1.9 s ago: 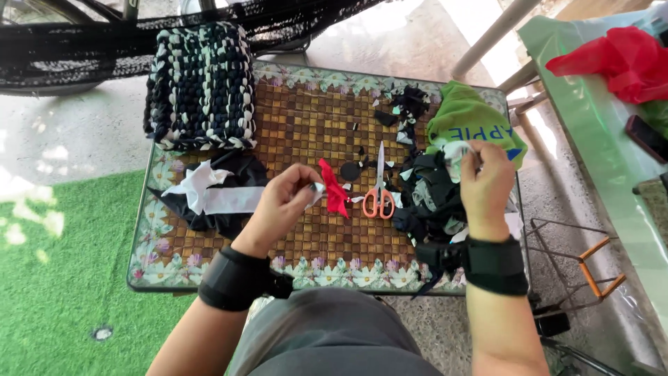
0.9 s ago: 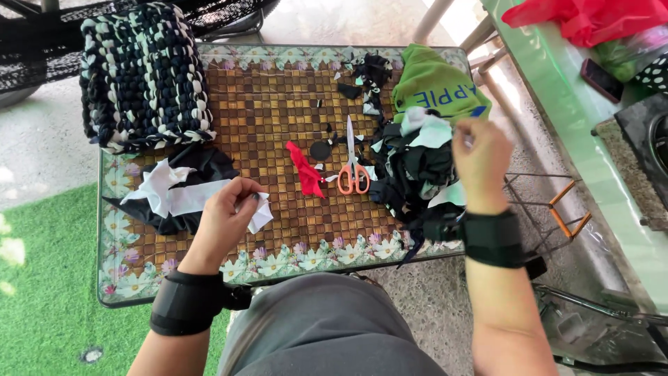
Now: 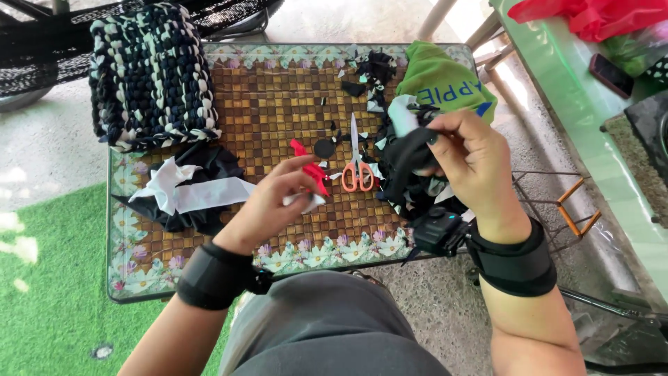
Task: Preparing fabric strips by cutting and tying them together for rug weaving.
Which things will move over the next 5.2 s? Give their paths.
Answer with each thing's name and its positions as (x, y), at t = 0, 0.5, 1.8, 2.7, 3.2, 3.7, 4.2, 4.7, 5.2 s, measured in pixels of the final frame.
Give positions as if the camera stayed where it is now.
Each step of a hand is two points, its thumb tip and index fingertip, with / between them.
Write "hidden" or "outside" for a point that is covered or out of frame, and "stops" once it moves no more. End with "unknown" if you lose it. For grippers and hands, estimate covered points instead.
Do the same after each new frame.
long white fabric strip: (217, 193) (219, 205) (182, 210) (188, 206) (188, 207) (191, 207) (181, 210) stops
black fabric strip: (410, 155) (427, 160) (318, 195) (314, 195) (312, 196) (320, 213) (323, 196) (320, 210) (326, 196)
short pale white fabric scrap: (403, 115) (401, 150) (349, 172) stops
left hand: (308, 198)/(317, 189) (317, 218)/(326, 212) (290, 198)/(294, 193) (293, 194)/(296, 185) (294, 203)/(291, 193) (283, 203)/(285, 193) (278, 187)/(280, 184) (293, 203)/(298, 201) (294, 196)/(293, 188)
right hand: (431, 143)/(430, 138) (522, 136)/(532, 133) (319, 192)/(309, 187) (311, 196)/(312, 178) (315, 180)/(312, 181) (309, 188)/(309, 187) (304, 202)/(301, 197) (311, 210)/(306, 207) (305, 201)/(310, 186)

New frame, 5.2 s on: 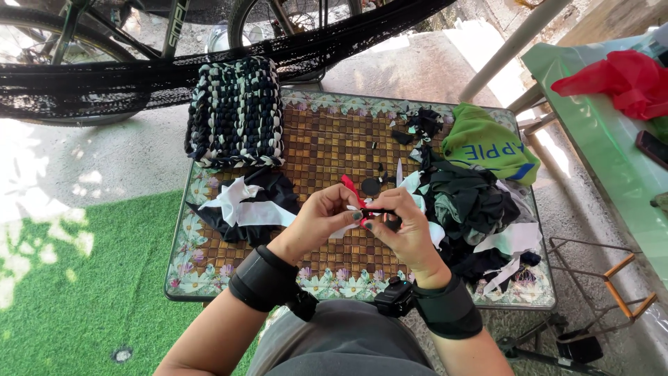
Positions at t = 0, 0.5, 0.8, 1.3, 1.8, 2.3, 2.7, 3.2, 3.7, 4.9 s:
orange-handled scissors: (400, 178) (400, 178) (400, 178) (400, 178) (400, 178) (400, 178) (400, 178) (400, 178) (400, 178) (413, 191)
black fabric strip: (388, 219) (383, 215) (379, 217) (380, 220) (377, 231) (422, 244) (423, 244) (422, 242) (421, 240) (369, 226)
left hand: (358, 215)/(358, 208) (355, 223)/(355, 214) (354, 217)/(354, 210) (352, 217)/(359, 211) (356, 217)/(358, 218) (341, 194)/(337, 194) (353, 223)/(343, 229) (352, 207)/(351, 209) (344, 194)/(336, 198) (335, 199)/(337, 194)
right hand: (369, 221)/(376, 208) (369, 212)/(368, 206) (363, 218)/(365, 204) (371, 217)/(372, 211) (362, 231)/(365, 219) (359, 239)/(357, 227) (359, 231)/(361, 229) (351, 231)/(362, 227) (351, 230)/(356, 229) (398, 217)/(392, 207)

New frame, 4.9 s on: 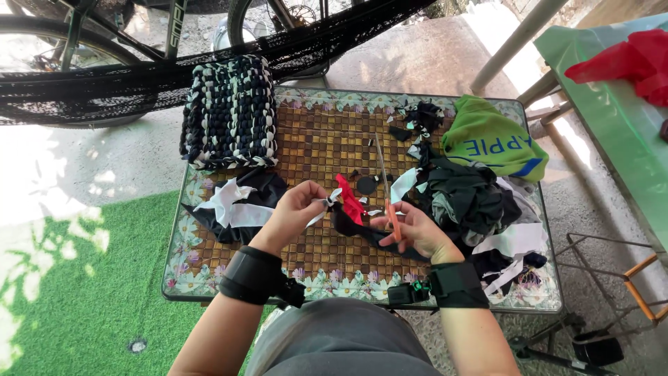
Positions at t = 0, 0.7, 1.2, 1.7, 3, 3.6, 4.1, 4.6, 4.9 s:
orange-handled scissors: (388, 201) (367, 226) (364, 227) (363, 229) (354, 224) (360, 232) (358, 231) (380, 191) (357, 198)
black fabric strip: (360, 231) (351, 228) (349, 229) (348, 228) (346, 223) (347, 225) (346, 230) (353, 231) (353, 234)
left hand: (325, 204)/(327, 199) (338, 198)/(341, 194) (338, 201)/(341, 195) (339, 203)/(341, 198) (332, 189)/(329, 199) (335, 195)/(334, 192) (335, 202)/(333, 197) (322, 207)/(323, 205) (333, 217)/(335, 215)
right hand: (391, 220)/(387, 210) (367, 246)/(365, 242) (369, 247)/(363, 245) (365, 247)/(361, 246) (362, 239)/(365, 235) (362, 246)/(358, 245) (364, 248)/(363, 252) (386, 207)/(391, 210) (361, 209)/(361, 195)

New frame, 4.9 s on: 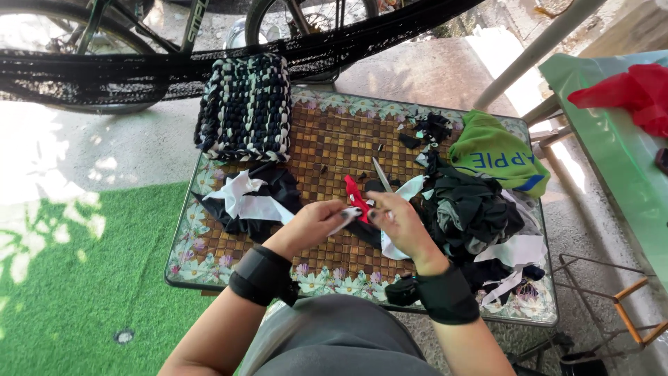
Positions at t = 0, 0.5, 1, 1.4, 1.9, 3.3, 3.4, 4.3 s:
long white fabric strip: (265, 209) (462, 255) (455, 250) (466, 251) (477, 252) (467, 246) stops
black fabric strip: (366, 234) (456, 244) (553, 255) (515, 262) stops
wide black fabric strip: (280, 185) (280, 185) (280, 185) (280, 185) (279, 201) (323, 223) stops
left hand: (347, 217)/(349, 215) (342, 256)/(342, 248) (318, 253)/(319, 245) (362, 266)/(368, 246) (286, 216)/(279, 207) (345, 203)/(343, 202) (343, 202)/(341, 202) (337, 210)/(345, 200)

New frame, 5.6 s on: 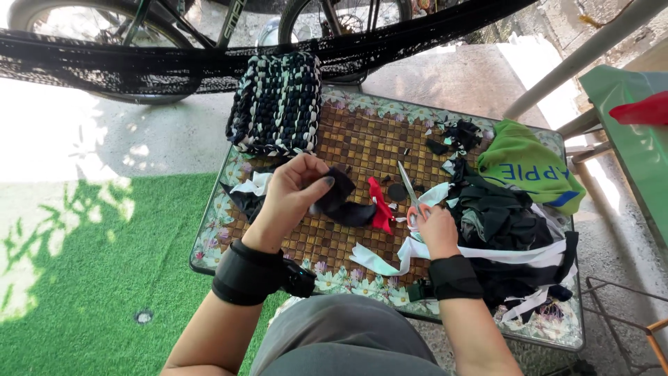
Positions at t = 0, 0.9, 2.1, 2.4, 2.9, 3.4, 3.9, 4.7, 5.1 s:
orange-handled scissors: (414, 202) (426, 198) (426, 198) (426, 198) (426, 198) (426, 198) (426, 202) (472, 186) (469, 184)
long white fabric strip: (491, 256) (491, 256) (491, 256) (478, 249) (480, 245) (480, 241) (500, 241) (520, 241) (512, 240)
wide black fabric strip: (339, 201) (301, 203) (331, 225) (337, 231) (340, 226) (281, 216) stops
left hand: (329, 181)/(326, 172) (256, 186)/(270, 158) (338, 214)/(355, 195) (341, 207)/(344, 203) (353, 210)/(362, 204) (368, 206)/(367, 203) (370, 215)/(376, 217) (422, 204)/(421, 197) (417, 194)/(413, 195)
right hand: (419, 215)/(429, 213) (348, 220)/(350, 193) (351, 213)/(350, 204) (372, 236)/(375, 233) (384, 229)/(380, 225) (417, 207)/(419, 202) (419, 216)/(430, 215) (424, 217)/(439, 207) (436, 210)/(441, 205)

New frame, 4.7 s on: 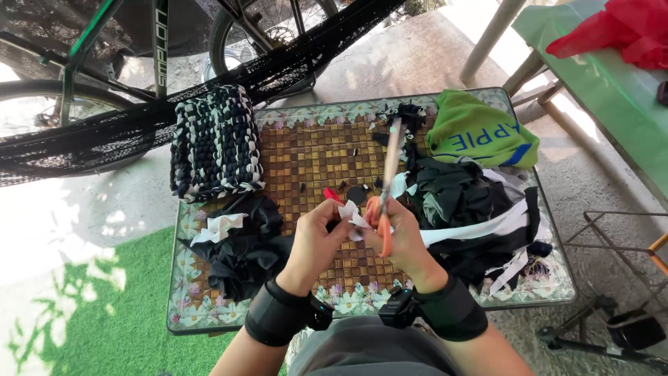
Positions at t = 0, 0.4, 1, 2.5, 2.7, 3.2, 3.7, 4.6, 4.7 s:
orange-handled scissors: (386, 193) (395, 186) (394, 249) (400, 248) (399, 248) (398, 247) (400, 246) (395, 250) (396, 251)
left hand: (350, 222)/(348, 215) (345, 211)/(343, 213) (339, 193)/(340, 193) (359, 218)/(353, 187) (360, 219)/(351, 181) (368, 227)/(351, 174) (372, 233)/(359, 180) (361, 212)/(369, 210) (359, 211)/(369, 208)
right hand: (360, 232)/(371, 218) (378, 217)/(384, 210) (401, 285)/(391, 266) (407, 277)/(395, 271) (401, 273)/(399, 274) (400, 269)/(394, 270) (400, 268)/(394, 269) (395, 273)/(392, 272) (394, 273)/(390, 272)

